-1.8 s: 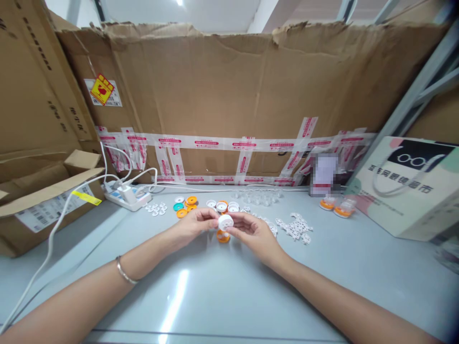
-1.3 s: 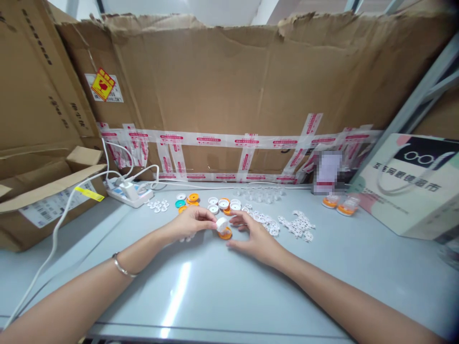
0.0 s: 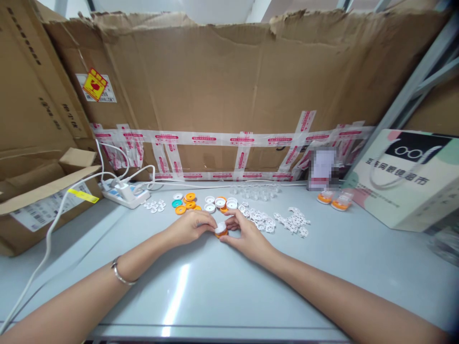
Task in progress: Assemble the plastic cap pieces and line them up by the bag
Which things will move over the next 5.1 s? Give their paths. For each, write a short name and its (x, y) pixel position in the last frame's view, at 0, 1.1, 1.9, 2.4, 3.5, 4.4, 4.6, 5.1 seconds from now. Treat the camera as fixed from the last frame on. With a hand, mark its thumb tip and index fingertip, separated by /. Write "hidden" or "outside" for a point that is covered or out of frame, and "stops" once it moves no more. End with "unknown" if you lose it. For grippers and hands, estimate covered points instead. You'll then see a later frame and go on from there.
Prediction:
small white perforated disc: hidden hidden hidden hidden hidden hidden (290, 210) (288, 193)
left hand: (214, 228)/(219, 233) (213, 230)/(222, 237) (216, 233)/(221, 239) (220, 237)/(218, 234) (215, 236)/(218, 239) (214, 236)/(220, 234) (212, 235)/(218, 233) (212, 230)/(218, 228)
right hand: (222, 239)/(223, 216) (223, 238)/(224, 221) (224, 238)/(226, 225) (223, 236)/(230, 222) (220, 238)/(219, 228) (288, 205)/(288, 205) (291, 210)/(289, 209) (286, 193)/(287, 198)

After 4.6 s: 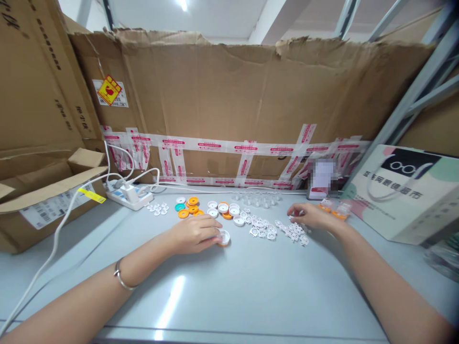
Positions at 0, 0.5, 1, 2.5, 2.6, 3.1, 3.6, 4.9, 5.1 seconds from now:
small white stem: hidden hidden hidden (223, 228) (226, 233) (226, 236) (227, 237) (225, 222) (224, 223)
small white perforated disc: (291, 218) (289, 201) (224, 218) (239, 222) (235, 224) (232, 226) (234, 232) (228, 221) (228, 221)
left hand: (218, 239)/(222, 238) (218, 234)/(224, 232) (223, 225)/(226, 220) (223, 225)/(224, 234) (225, 228)/(225, 237) (228, 232)/(228, 240) (228, 236)/(229, 244) (222, 228)/(228, 221) (223, 227)/(227, 222)
right hand: (292, 218)/(290, 217) (288, 202)/(289, 206) (221, 215)/(227, 207) (241, 225)/(234, 219) (238, 227)/(229, 221) (234, 226)/(225, 224) (239, 233)/(230, 228) (229, 224)/(229, 213) (227, 224)/(229, 213)

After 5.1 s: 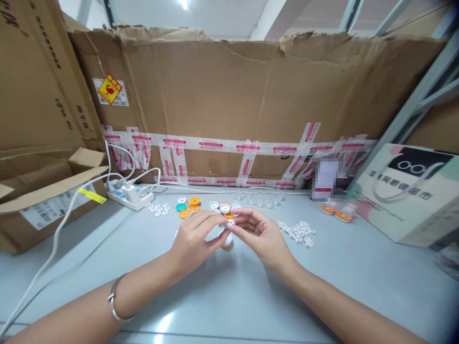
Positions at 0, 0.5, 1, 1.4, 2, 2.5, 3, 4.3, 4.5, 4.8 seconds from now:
small white stem: (227, 225) (228, 225) (220, 218) (216, 211) (217, 211) (217, 211) (219, 217) (222, 225) (222, 225) hidden
small white perforated disc: (231, 223) (231, 223) (222, 216) (217, 209) (217, 209) (217, 210) (219, 210) hidden hidden hidden
white perforated disc: hidden hidden hidden hidden (266, 221) (268, 214) (250, 206) (226, 222) stops
left hand: (226, 229)/(230, 224) (229, 230)/(228, 229) (221, 221)/(222, 215) (218, 214)/(217, 209) (219, 214)/(218, 209) (219, 214)/(218, 210) (220, 213)/(223, 211) (227, 227)/(227, 222) (227, 227)/(227, 221) (224, 224)/(228, 217)
right hand: (231, 226)/(232, 215) (230, 223)/(240, 219) (248, 206)/(251, 202) (267, 225)/(262, 224) (266, 222)/(266, 224) (265, 213)/(267, 214) (255, 206)/(250, 201) (232, 222)/(230, 219) stops

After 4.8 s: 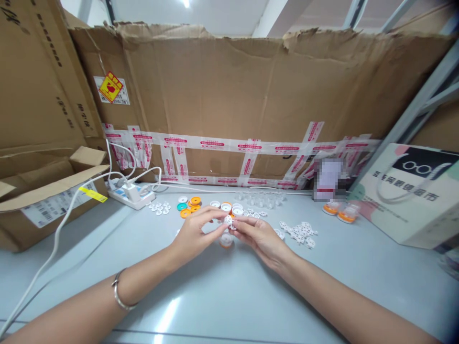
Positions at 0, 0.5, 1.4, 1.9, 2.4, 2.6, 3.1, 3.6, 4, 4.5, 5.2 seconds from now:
small white stem: hidden hidden hidden hidden (242, 234) (246, 233) (235, 228) (225, 235) hidden hidden hidden
white perforated disc: (229, 221) (230, 222) (236, 218) (232, 222) (244, 222) (249, 220) (237, 220) (226, 229) stops
left hand: (226, 224)/(230, 217) (226, 228)/(233, 220) (228, 252)/(224, 231) (227, 241)/(225, 235) stops
right hand: (233, 222)/(230, 219) (234, 222)/(227, 216) (236, 219)/(233, 212) (234, 223)/(231, 218) (248, 227)/(241, 225) (251, 227)/(244, 226) (239, 222)/(235, 215) (227, 229)/(226, 226) (228, 231)/(226, 228) (228, 232)/(225, 229) (287, 193)/(284, 184)

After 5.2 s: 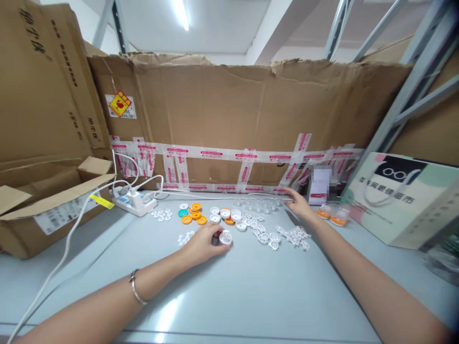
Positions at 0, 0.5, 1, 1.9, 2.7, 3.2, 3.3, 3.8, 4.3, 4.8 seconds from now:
white round cap: (226, 239) (226, 228) (224, 222) (223, 225) (224, 229) (225, 228) (225, 228) (227, 226) (226, 231) (226, 231)
white perforated disc: (226, 234) (226, 219) (225, 210) (224, 212) (228, 218) (228, 215) (228, 217) (228, 213) (227, 218) (225, 215)
clear plastic dome cover: (281, 204) (282, 190) (232, 197) (224, 211) (227, 217) (228, 216) (228, 218) (228, 216) (227, 221) (225, 219)
left hand: (229, 246)/(226, 238) (232, 236)/(229, 226) (227, 227)/(222, 212) (227, 231)/(218, 215) (230, 235)/(221, 220) (229, 233)/(223, 223) (230, 233)/(223, 224) (231, 230)/(226, 219) (234, 232)/(224, 222) (232, 235)/(222, 211)
right hand: (282, 199)/(279, 190) (280, 189)/(280, 182) (234, 198)/(236, 192) (225, 215)/(226, 209) (228, 222)/(232, 217) (232, 219)/(237, 215) (230, 220)/(236, 217) (238, 211)/(235, 213) (232, 218)/(231, 216) (229, 239)/(225, 209)

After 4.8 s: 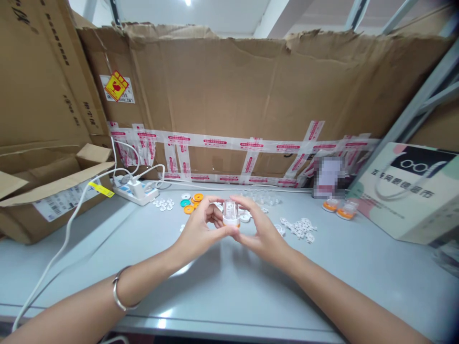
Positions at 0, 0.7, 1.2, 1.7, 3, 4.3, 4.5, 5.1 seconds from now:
orange round base: hidden (239, 237) (235, 236) (231, 238) (237, 231) (236, 228) (229, 233) hidden
white round cap: (231, 223) (239, 231) (235, 231) (231, 233) (235, 229) (234, 225) (229, 227) (233, 224)
white perforated disc: (230, 206) (239, 216) (235, 217) hidden hidden hidden hidden hidden
clear plastic dome cover: (230, 210) (239, 219) (235, 219) (230, 223) (225, 224) (229, 217) (230, 217) (229, 213)
left hand: (238, 227)/(226, 202) (228, 240)/(238, 211) (234, 241)/(235, 209) (229, 238)/(234, 215) (227, 226)/(227, 226) (231, 219)/(234, 211) (230, 222)/(235, 210) (235, 218)/(237, 210)
right hand: (234, 231)/(231, 199) (238, 235)/(233, 209) (236, 237)/(233, 209) (241, 234)/(228, 214) (230, 237)/(232, 229) (229, 229)/(222, 216) (231, 228)/(219, 217) (233, 228)/(223, 215)

